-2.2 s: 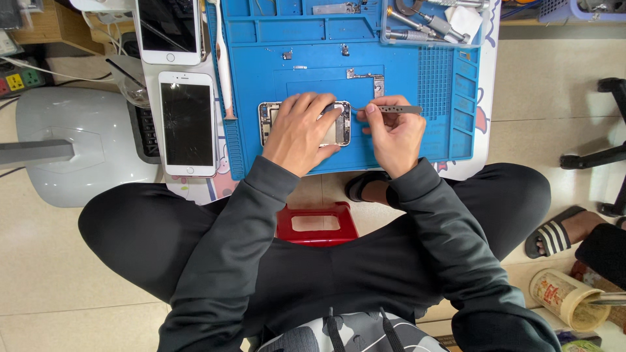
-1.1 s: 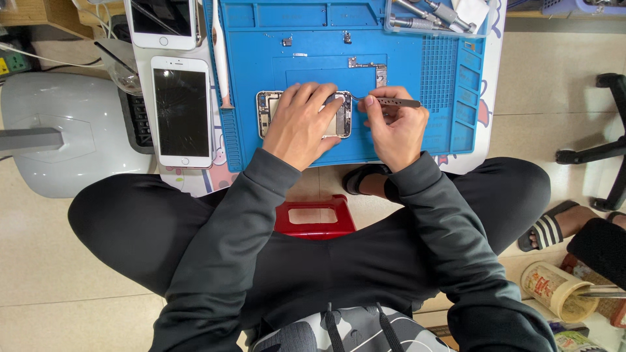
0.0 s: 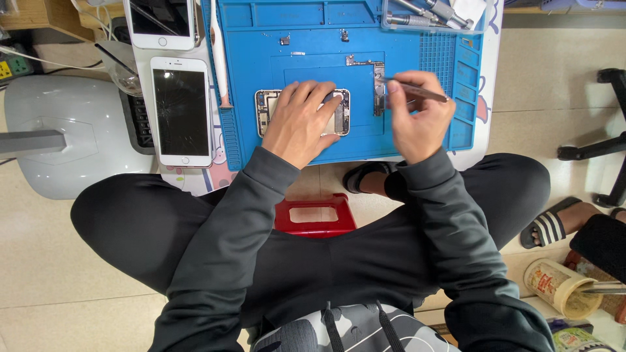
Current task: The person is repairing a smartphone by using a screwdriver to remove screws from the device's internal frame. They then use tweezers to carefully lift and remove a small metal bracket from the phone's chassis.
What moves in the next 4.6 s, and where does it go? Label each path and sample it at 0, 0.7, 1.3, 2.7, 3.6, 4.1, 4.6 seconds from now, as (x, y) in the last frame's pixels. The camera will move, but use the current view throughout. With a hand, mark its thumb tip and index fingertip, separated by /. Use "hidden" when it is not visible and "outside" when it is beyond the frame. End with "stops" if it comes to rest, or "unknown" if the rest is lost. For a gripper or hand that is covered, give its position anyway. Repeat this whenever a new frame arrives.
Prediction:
curved metal tweezers: (413, 90) (435, 107) (440, 96) stops
silver precision screwdriver: (444, 11) (444, 11) (450, 8) (386, 71) (375, 74) (358, 79) (358, 79)
left hand: (335, 136)/(337, 101) (343, 130)/(345, 96) (348, 129)/(349, 93) (345, 129)/(348, 97) (348, 127)/(348, 93) stops
right hand: (393, 80)/(396, 78) (423, 143)/(421, 103) (442, 10)/outside (368, 76)/(370, 71) (357, 77)/(362, 67) (364, 63)/(358, 60) (367, 66)/(356, 57)

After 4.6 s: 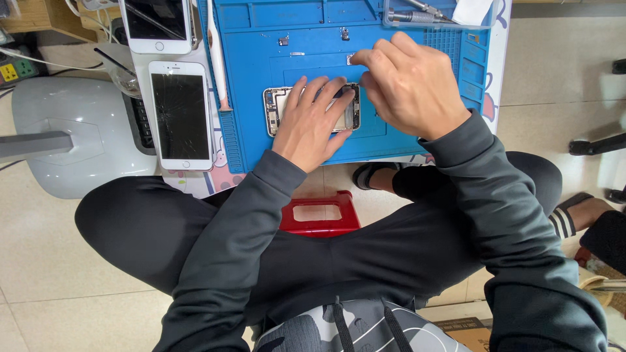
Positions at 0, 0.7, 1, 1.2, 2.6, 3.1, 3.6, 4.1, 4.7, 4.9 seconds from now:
curved metal tweezers: (444, 106) (444, 106) (444, 106) (444, 106) (444, 106) (441, 117) (469, 85) (475, 62) (494, 55) (477, 56)
silver precision screwdriver: (360, 82) (362, 82) hidden hidden outside (450, 5) stops
left hand: (351, 128)/(351, 92) (352, 130)/(351, 92) (351, 129)/(351, 92) (349, 131)/(349, 92) (337, 131)/(328, 93) (337, 130)/(329, 97) (338, 130)/(333, 97) (341, 129)/(335, 96) stops
right hand: (370, 68)/(358, 59) (376, 70)/(361, 62) (366, 63)/(360, 55) (367, 62)/(362, 54) (469, 5)/outside (439, 113)/(433, 104) (461, 84)/(463, 75) (443, 61)/(450, 50) (454, 52)/(454, 50) (438, 62)/(442, 57)

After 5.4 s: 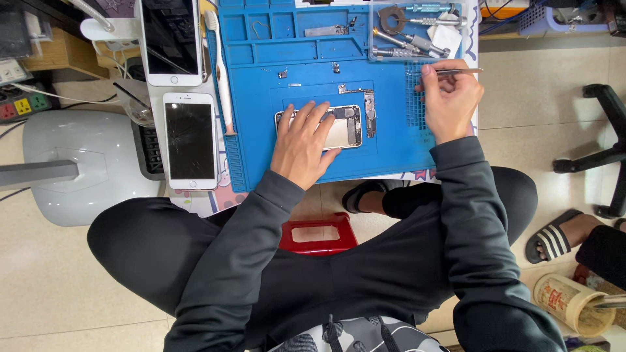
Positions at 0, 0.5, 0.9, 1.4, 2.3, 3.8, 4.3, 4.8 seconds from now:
curved metal tweezers: (445, 72) (431, 72) (431, 72) (429, 75) (402, 105) (384, 133) (379, 119) (365, 110)
left hand: (340, 150)/(332, 118) (340, 148)/(332, 118) (339, 148)/(332, 118) (342, 150)/(332, 117) (339, 127)/(339, 126) (338, 125)/(340, 124) (337, 134)/(331, 115) (337, 138)/(329, 118)
right hand: (426, 65)/(428, 71) (413, 65)/(415, 71) (412, 66)/(413, 72) (410, 68)/(409, 75) (377, 103)/(374, 109) (358, 126)/(358, 128) (358, 114)/(359, 113) (348, 105)/(350, 107)

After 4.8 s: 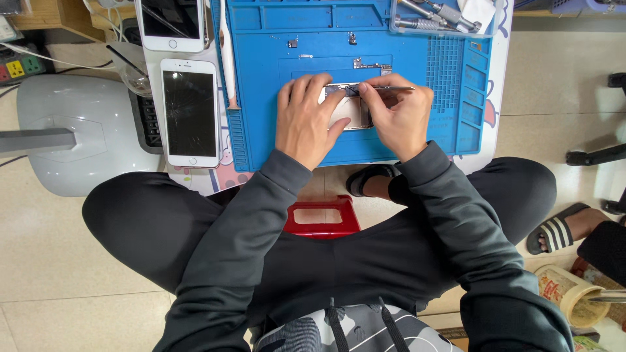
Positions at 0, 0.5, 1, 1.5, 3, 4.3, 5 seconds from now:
curved metal tweezers: (381, 89) (380, 89) (379, 89) (379, 89) (447, 91) stops
silver precision screwdriver: (451, 15) (451, 15) (451, 15) (451, 15) (455, 14) (383, 70) (372, 76)
right hand: (363, 83)/(365, 85) (362, 81)/(362, 85) (360, 82)/(362, 86) (362, 83)/(364, 86) (455, 16)/(461, 2) (368, 74)/(367, 69) (360, 80)/(360, 73)

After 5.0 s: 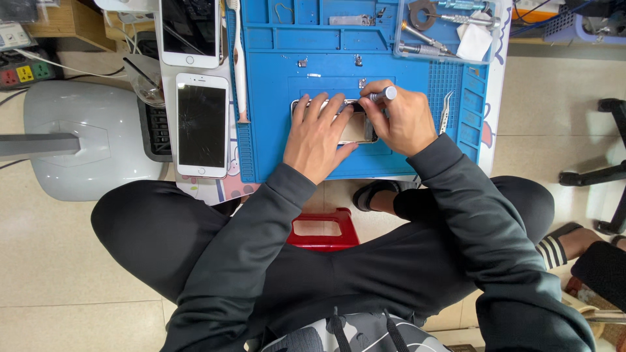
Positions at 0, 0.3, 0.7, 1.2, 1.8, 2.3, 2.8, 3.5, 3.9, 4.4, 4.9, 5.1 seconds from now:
curved metal tweezers: (446, 112) (446, 112) (446, 112) (446, 112) (446, 112) (446, 112) (446, 112) (446, 112) (446, 112) (452, 123) (467, 108) (469, 100)
silver precision screwdriver: (378, 96) (376, 97) (375, 98) (376, 87) hidden hidden (386, 85) (454, 36) (452, 41) stops
right hand: (366, 99)/(366, 93) (365, 99)/(364, 93) (363, 99)/(362, 94) (357, 92)/(368, 63) (361, 81)/(350, 77) (357, 83)/(348, 79) (391, 70)/(387, 60) (470, 39)/(470, 36) (479, 63)/(470, 62) (444, 133)/(452, 117) (464, 102)/(446, 91) (449, 90)/(456, 87)

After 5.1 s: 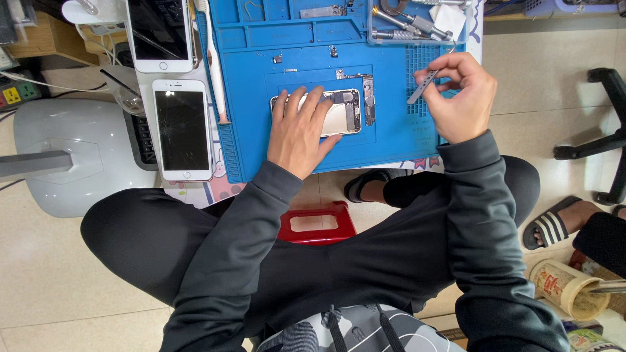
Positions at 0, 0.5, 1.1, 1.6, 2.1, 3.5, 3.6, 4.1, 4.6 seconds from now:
curved metal tweezers: (428, 79) (420, 64) (417, 56) (420, 54) (371, 93) (355, 108) (355, 107) (352, 109) (355, 104)
left hand: (341, 135)/(327, 104) (341, 135)/(326, 102) (341, 134)/(327, 103) (341, 136)/(327, 100) (333, 111)/(334, 109) stops
right hand: (423, 74)/(429, 70) (406, 64)/(412, 58) (400, 55)/(403, 56) (400, 55)/(400, 60) (361, 99)/(359, 100) (357, 117)/(353, 119) (357, 118)/(354, 120) (355, 115)/(357, 117) (358, 108)/(362, 107)

